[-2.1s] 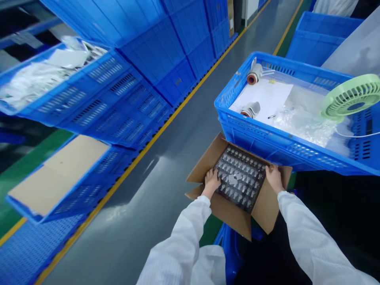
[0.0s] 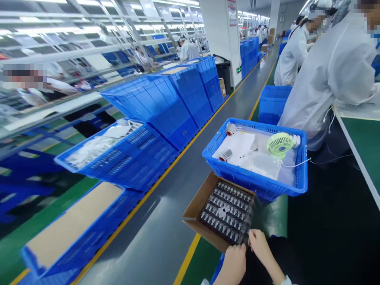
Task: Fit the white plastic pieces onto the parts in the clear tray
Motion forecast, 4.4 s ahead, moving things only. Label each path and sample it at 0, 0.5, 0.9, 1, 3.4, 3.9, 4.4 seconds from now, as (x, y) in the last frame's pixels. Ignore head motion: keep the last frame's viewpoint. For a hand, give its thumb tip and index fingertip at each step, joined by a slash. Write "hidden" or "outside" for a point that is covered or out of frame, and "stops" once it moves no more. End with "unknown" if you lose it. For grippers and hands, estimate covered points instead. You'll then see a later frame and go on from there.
clear plastic cover sheet: (229, 214) (229, 210) (211, 239) (176, 280) outside outside (51, 70)

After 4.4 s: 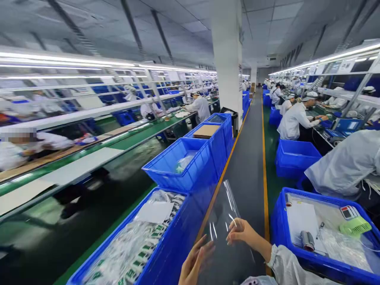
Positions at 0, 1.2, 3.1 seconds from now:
clear plastic cover sheet: (221, 222) (264, 121) (237, 96)
left hand: (202, 249)/(206, 238) (259, 119)/(259, 123) (234, 97)/(233, 96)
right hand: (231, 237)/(232, 229) (268, 119)/(267, 123) (240, 96)/(240, 97)

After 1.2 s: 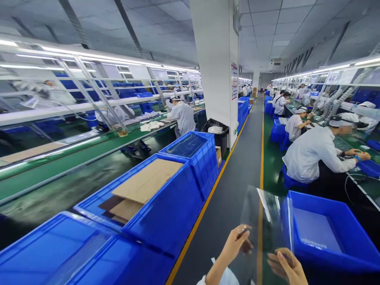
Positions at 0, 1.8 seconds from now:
clear plastic cover sheet: (265, 234) (227, 110)
left hand: (249, 232)/(251, 229) (222, 110)/(221, 109)
right hand: (281, 239)/(277, 244) (232, 109)/(231, 111)

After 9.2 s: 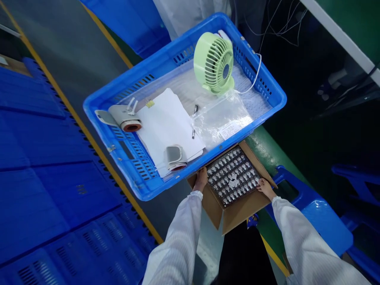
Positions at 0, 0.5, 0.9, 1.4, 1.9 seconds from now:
clear tray of small parts: (233, 177) (231, 178) (228, 193) (246, 270) hidden
left hand: (207, 176)/(208, 170) (201, 180)/(204, 180) (188, 189)/(192, 187) (154, 266)/(171, 227) unknown
right hand: (257, 180)/(257, 181) (259, 184)/(259, 183) (266, 196)/(265, 194) (326, 262)/(320, 254) unknown

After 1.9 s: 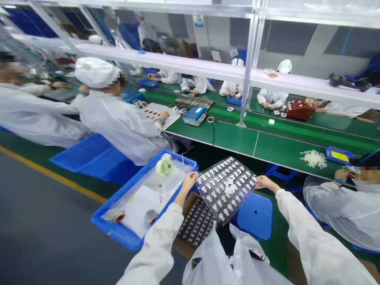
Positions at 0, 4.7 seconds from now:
clear tray of small parts: (227, 188) (258, 152)

